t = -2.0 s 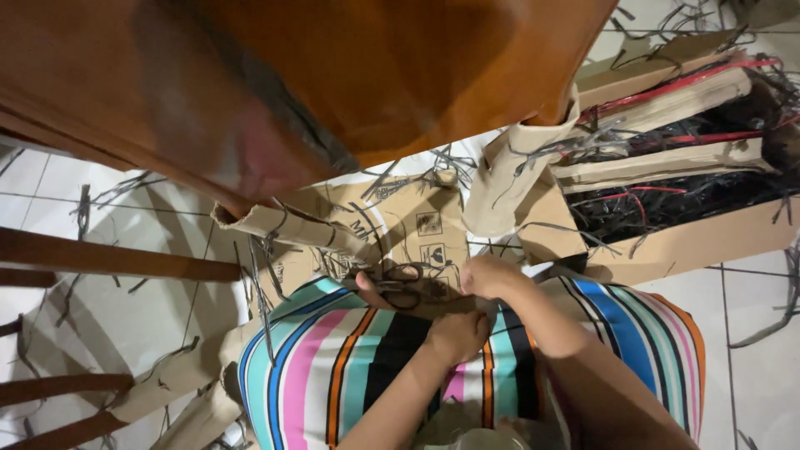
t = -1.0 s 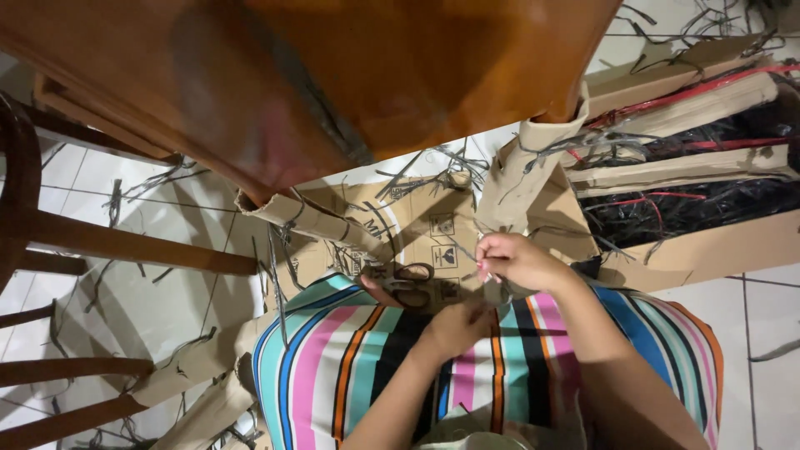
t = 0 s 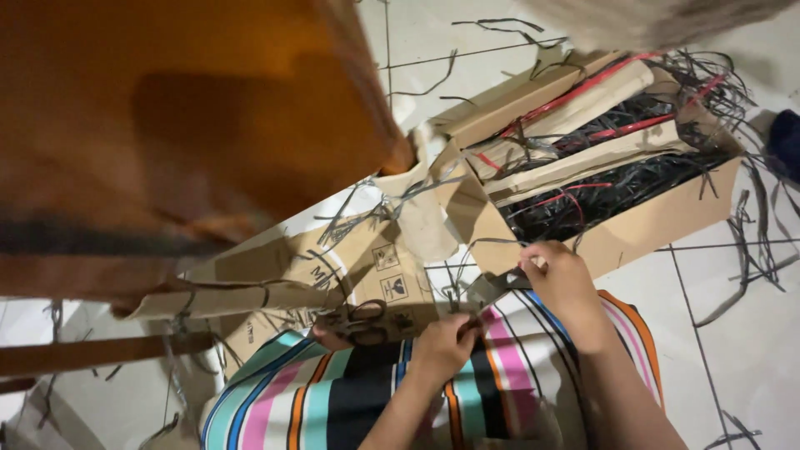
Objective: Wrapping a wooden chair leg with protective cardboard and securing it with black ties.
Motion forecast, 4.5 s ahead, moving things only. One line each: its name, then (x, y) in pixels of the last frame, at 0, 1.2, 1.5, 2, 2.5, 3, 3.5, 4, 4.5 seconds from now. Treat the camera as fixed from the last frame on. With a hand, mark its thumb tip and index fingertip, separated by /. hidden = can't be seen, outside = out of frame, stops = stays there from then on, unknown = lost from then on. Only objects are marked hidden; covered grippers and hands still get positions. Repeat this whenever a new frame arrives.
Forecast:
black plastic tie: (482, 245) (481, 290) (473, 291) (478, 175) (447, 200) (427, 217) (420, 221) (419, 224) (431, 229)
left hand: (478, 331)/(473, 323) (448, 291)/(458, 298) (444, 291)/(447, 302) (428, 264)/(390, 229) (429, 225)/(403, 210) (426, 227)/(416, 203) (399, 202)/(403, 189) (395, 226)/(398, 232) (419, 235)/(431, 237)
right hand: (526, 263)/(524, 263) (496, 279)/(496, 282) (498, 284)/(490, 287) (496, 198)/(494, 188) (459, 206)/(458, 206) (437, 203)/(433, 211) (437, 212)/(435, 217) (442, 210)/(430, 200) (437, 228)/(447, 244)

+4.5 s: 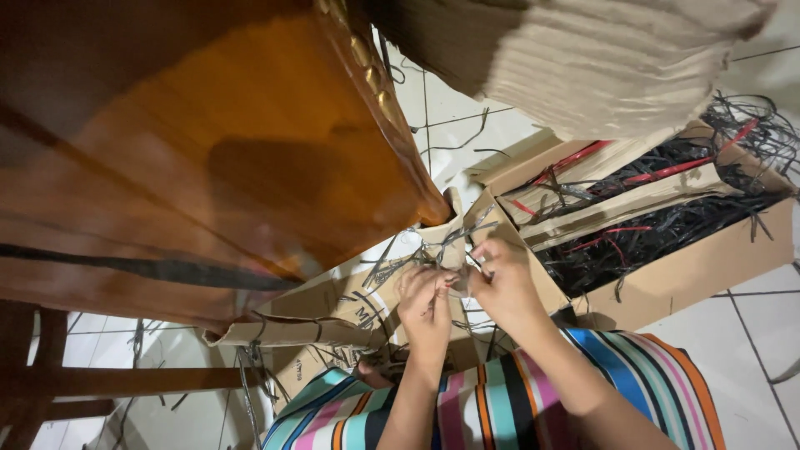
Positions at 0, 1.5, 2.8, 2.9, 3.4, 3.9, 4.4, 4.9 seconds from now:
black plastic tie: (460, 270) (439, 272) (449, 283) (450, 283) (447, 273) (457, 274) (459, 272) (451, 283)
left hand: (448, 275)/(459, 277) (434, 265)/(427, 255) (413, 279)/(415, 276) (416, 274)/(417, 273) (419, 275)/(408, 272) (458, 279)/(449, 270) (460, 275)/(460, 280) (459, 277)/(462, 273)
right hand: (467, 270)/(476, 285) (470, 281)/(458, 285) (459, 292)/(467, 305) (466, 288)/(477, 297) (472, 254)/(473, 267) (469, 257)/(474, 266) (477, 259)/(472, 268) (454, 292)/(459, 296)

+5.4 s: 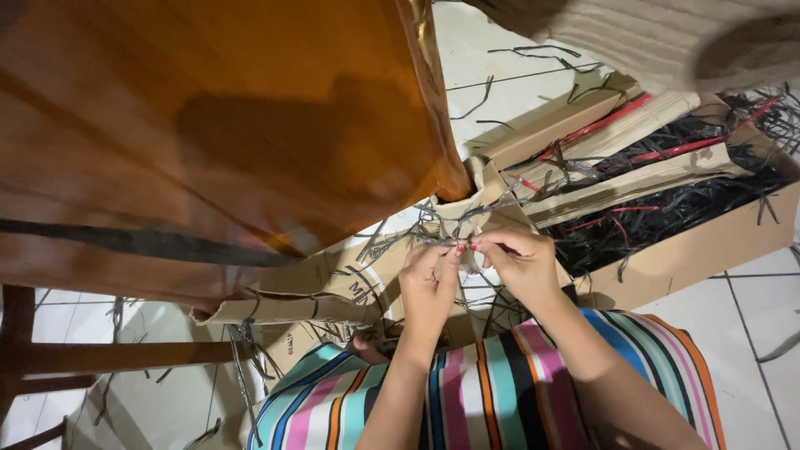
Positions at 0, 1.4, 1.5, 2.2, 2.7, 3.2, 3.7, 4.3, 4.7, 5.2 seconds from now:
black plastic tie: hidden hidden hidden hidden hidden hidden hidden (525, 243) (462, 293) (449, 303)
left hand: (457, 248)/(461, 248) (459, 253)/(437, 241) (457, 254)/(436, 247) (431, 257)/(425, 259) (491, 304)/(504, 297) (508, 325)/(510, 296) (504, 331)/(525, 320) (583, 325)/(597, 291) (466, 356)/(473, 332) (448, 302)/(446, 301)
right hand: (473, 240)/(471, 246) (469, 247)/(466, 243) (469, 249)/(467, 243) (500, 232)/(498, 227) (524, 288)/(522, 298) (526, 289)/(512, 296) (532, 297)/(535, 303) (516, 259)/(515, 259) (460, 307)/(454, 302) (450, 335)/(451, 323)

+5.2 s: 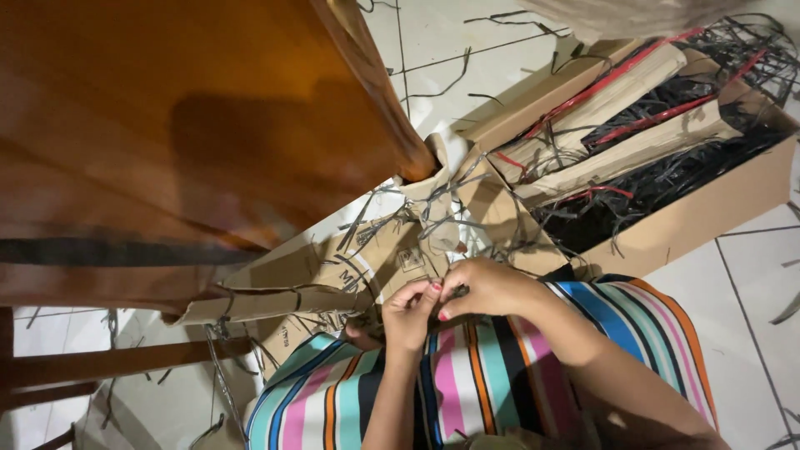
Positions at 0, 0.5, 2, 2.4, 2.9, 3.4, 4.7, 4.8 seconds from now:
black plastic tie: (440, 284) (452, 272) (461, 181) (440, 203) (445, 221) (465, 240) stops
left hand: (439, 283)/(437, 282) (428, 271)/(438, 266) (386, 216)/(390, 201) (409, 203)/(408, 193) (419, 248)/(423, 243) (457, 260)/(453, 251) (462, 260)/(462, 259) (462, 259)/(463, 258)
right hand: (442, 316)/(443, 304) (462, 282)/(459, 275) (474, 180)/(474, 175) (453, 199)/(454, 195) (467, 215)/(475, 220) (479, 284)/(475, 280) (460, 249)/(460, 250) (464, 248)/(464, 249)

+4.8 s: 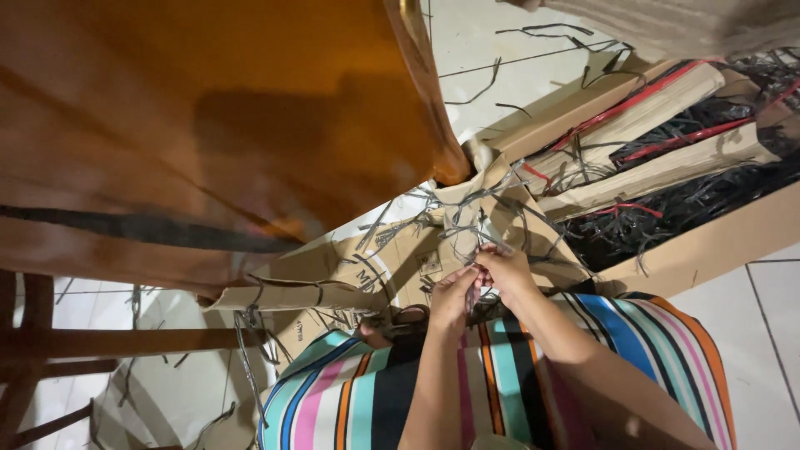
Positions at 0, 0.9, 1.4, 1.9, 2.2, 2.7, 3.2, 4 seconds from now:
black plastic tie: (480, 254) (470, 242) (469, 243) (465, 237) (465, 235) (469, 237) (472, 237) (473, 245)
left hand: (475, 269)/(475, 268) (451, 259)/(460, 270) (439, 255)/(442, 259) (425, 257)/(437, 264) (449, 256)/(449, 249) (457, 254)/(455, 252) (463, 257)/(457, 254) (464, 260)/(460, 254)
right hand: (477, 258)/(478, 259) (475, 264)/(479, 261) (483, 251)/(489, 258) (476, 242)/(490, 251) (475, 242)/(489, 249) (481, 247)/(490, 242) (482, 247)/(491, 248) (483, 254)/(489, 245)

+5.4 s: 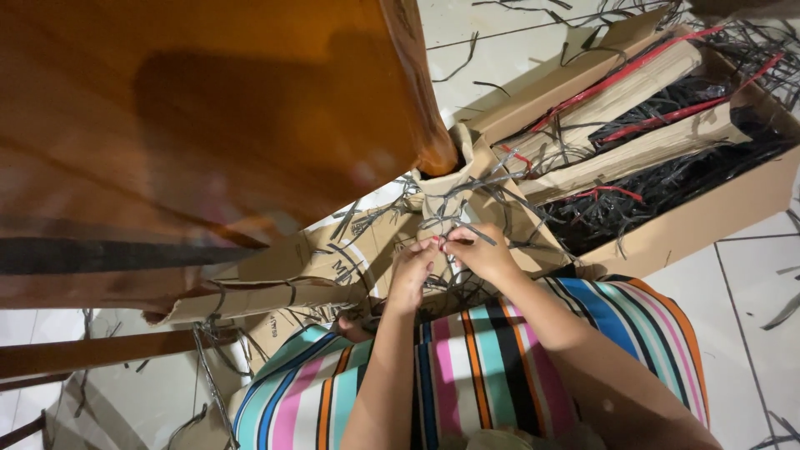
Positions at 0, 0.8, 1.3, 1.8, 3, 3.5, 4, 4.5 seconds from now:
black plastic tie: (452, 230) (451, 231) (449, 232) (448, 234) (450, 232) (455, 229) (445, 209) (445, 209)
left hand: (438, 238)/(438, 238) (437, 241)/(440, 239) (441, 246)/(439, 243) (441, 248)/(441, 246) (435, 249)/(431, 243) (429, 251)/(426, 246) (443, 335)/(428, 319) (443, 339)/(444, 334)
right hand: (440, 246)/(442, 242) (445, 239)/(449, 233) (453, 234)/(449, 228) (449, 238)/(460, 234) (461, 239)/(458, 233) (481, 213)/(473, 215) (454, 301)/(464, 296) (452, 286)/(448, 281)

